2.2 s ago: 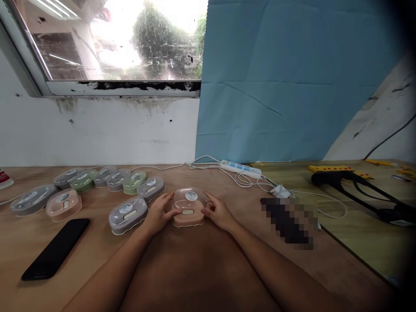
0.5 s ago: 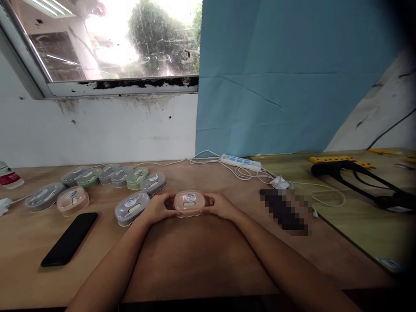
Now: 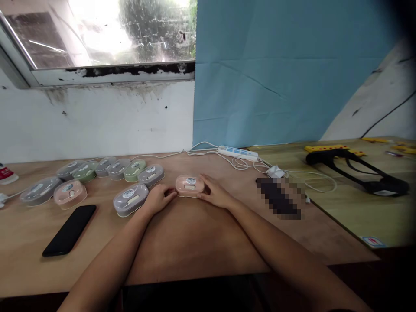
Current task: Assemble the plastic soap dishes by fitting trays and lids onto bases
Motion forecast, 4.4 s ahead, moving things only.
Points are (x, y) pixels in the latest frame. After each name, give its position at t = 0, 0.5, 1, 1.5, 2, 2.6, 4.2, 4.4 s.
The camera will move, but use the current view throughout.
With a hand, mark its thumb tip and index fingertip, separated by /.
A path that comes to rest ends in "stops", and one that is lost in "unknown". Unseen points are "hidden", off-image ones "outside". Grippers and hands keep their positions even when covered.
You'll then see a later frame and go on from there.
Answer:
pink soap dish base: (190, 187) (187, 189) (190, 187) (204, 177) (201, 181) (190, 195) (186, 180) (185, 176)
clear lid of the pink dish: (190, 183) (187, 185) (191, 183) (205, 174) (202, 178) (197, 181) (180, 163) (180, 163)
left hand: (177, 193)/(176, 192) (183, 201)/(184, 197) (185, 208)/(181, 183) (185, 208)/(181, 188) (185, 207)/(178, 184) (185, 205)/(176, 177) (180, 189)/(178, 187) (179, 185)/(179, 194)
right hand: (199, 195)/(199, 174) (196, 201)/(195, 182) (196, 200)/(192, 180) (206, 187)/(208, 172) (205, 191)/(204, 175) (206, 186)/(201, 177) (190, 178)/(191, 163) (188, 193)/(189, 169)

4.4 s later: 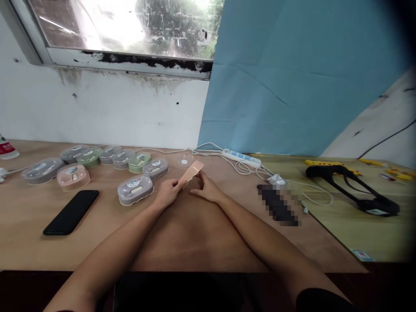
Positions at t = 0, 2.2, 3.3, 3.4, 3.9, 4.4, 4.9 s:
pink soap dish base: (190, 173) (197, 185) (196, 168) (198, 167) (200, 164) (202, 162) (202, 159)
left hand: (184, 181)/(183, 190) (198, 206)/(196, 178) (194, 164)/(193, 169) (196, 163)/(194, 168) unknown
right hand: (192, 190)/(195, 167) (199, 177)/(198, 179) (210, 173)/(210, 170) (214, 174)/(211, 171) (217, 173)/(215, 169) (206, 173)/(209, 169) (212, 170)/(212, 164)

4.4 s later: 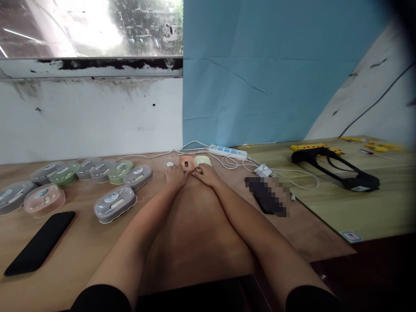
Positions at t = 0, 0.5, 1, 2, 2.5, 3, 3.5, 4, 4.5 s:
gray soap dish base: (115, 205) (115, 205) (109, 204) (168, 204) (170, 200) stops
clear lid of a gray dish: (114, 199) (114, 199) (104, 202) (132, 186) (144, 179) (166, 156) (170, 161) (170, 161) (166, 161)
left hand: (190, 170)/(181, 164) (189, 170)/(182, 162) (142, 187)/(134, 177) unknown
right hand: (192, 174)/(195, 169) (198, 170)/(198, 163) (185, 175)/(182, 168) (171, 210)/(166, 183) (172, 203)/(169, 186) (173, 200)/(170, 186) (173, 199)/(170, 185) (172, 197)/(169, 184) (172, 196)/(171, 181)

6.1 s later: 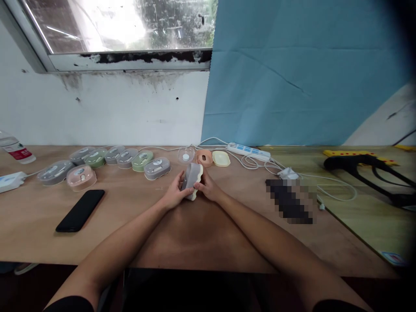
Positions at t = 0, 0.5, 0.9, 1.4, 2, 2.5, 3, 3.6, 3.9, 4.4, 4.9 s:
gray soap dish base: (190, 179) (182, 173) (184, 174) (158, 161) (180, 174) (184, 178) (191, 163) (206, 154) stops
cream tray of a gray dish: (197, 184) (202, 175) (204, 172) (219, 166) (220, 165) (214, 166) (229, 155) (220, 158) stops
gray soap dish base: (157, 170) (157, 170) (157, 170) (157, 170) (157, 170) (157, 170) (157, 170) (157, 170) (157, 170) (157, 170) (161, 180)
clear lid of a gray dish: (157, 165) (157, 165) (157, 165) (157, 165) (157, 165) (157, 165) (157, 165) (157, 165) (157, 165) (157, 165) (162, 177)
left hand: (192, 188)/(185, 169) (178, 174)/(185, 173) (184, 179)/(184, 173) (144, 162)/(166, 160) (171, 172)/(184, 172) (175, 176)/(185, 176) (190, 166)/(190, 161) (202, 148)/(202, 147) (208, 156)/(203, 147) (184, 164)/(180, 154) (162, 196)/(166, 168)
right hand: (195, 183)/(196, 161) (206, 171)/(200, 161) (205, 169)/(201, 161) (232, 158)/(213, 157) (231, 157)/(214, 157) (216, 164)/(215, 157) (229, 155)/(233, 146) (224, 156)/(223, 153) (221, 154)/(221, 153) (221, 151)/(221, 148) (185, 196)/(183, 179)

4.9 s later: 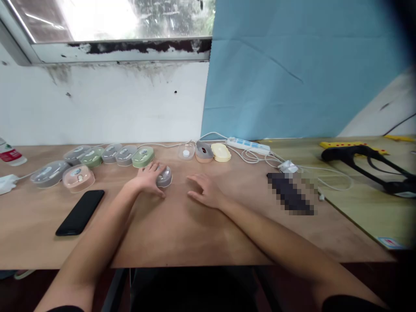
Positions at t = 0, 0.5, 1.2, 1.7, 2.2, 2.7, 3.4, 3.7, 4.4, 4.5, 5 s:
gray soap dish base: (162, 178) (187, 182) (202, 183) (203, 181) (203, 180) (208, 176) (193, 164) (191, 162) (207, 145) stops
clear lid of a gray dish: (163, 174) (185, 178) (167, 151) (187, 149) stops
cream tray of a gray dish: hidden hidden hidden hidden hidden hidden (204, 173) (209, 164) (219, 150) stops
left hand: (165, 194)/(167, 165) (191, 197)/(188, 170) (164, 150)/(167, 151) (186, 141)/(179, 145) (181, 145)/(178, 144) (208, 194)/(206, 168) (200, 175)/(194, 165) (190, 162)/(188, 159) (207, 146)/(201, 141) (210, 155)/(204, 147) (206, 156)/(204, 151)
right hand: (189, 193)/(186, 176) (191, 195)/(191, 168) (211, 193)/(210, 170) (211, 193)/(211, 169) (210, 191)/(210, 168) (209, 179)/(212, 162) (208, 168)/(206, 155) unknown

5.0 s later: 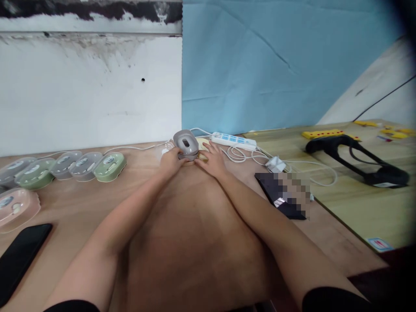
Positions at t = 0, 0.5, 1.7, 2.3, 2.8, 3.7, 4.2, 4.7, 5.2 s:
green soap dish base: (109, 167) (109, 167) (109, 167) (114, 171) (147, 180) (179, 179) (181, 190) (170, 188) (157, 187)
clear lid of the green dish: (109, 161) (109, 161) (109, 161) (113, 165) (139, 178) (147, 181) (163, 142) (165, 152) (162, 157)
cream tray of the green dish: hidden hidden hidden hidden (150, 181) (178, 180) (180, 191) (169, 186) (155, 180)
left hand: (187, 160)/(184, 154) (188, 161)/(184, 154) (187, 162)/(181, 147) (131, 178)/(121, 164) (143, 188)/(135, 176) (152, 186)/(152, 180) (156, 143)/(157, 145) (158, 150)/(148, 152) (156, 188)/(171, 180)
right hand: (196, 160)/(197, 153) (196, 160)/(196, 152) (196, 162)/(198, 154) (188, 174)/(186, 165) (162, 218)/(160, 182) (197, 171)/(188, 170) (191, 170)/(184, 177) unknown

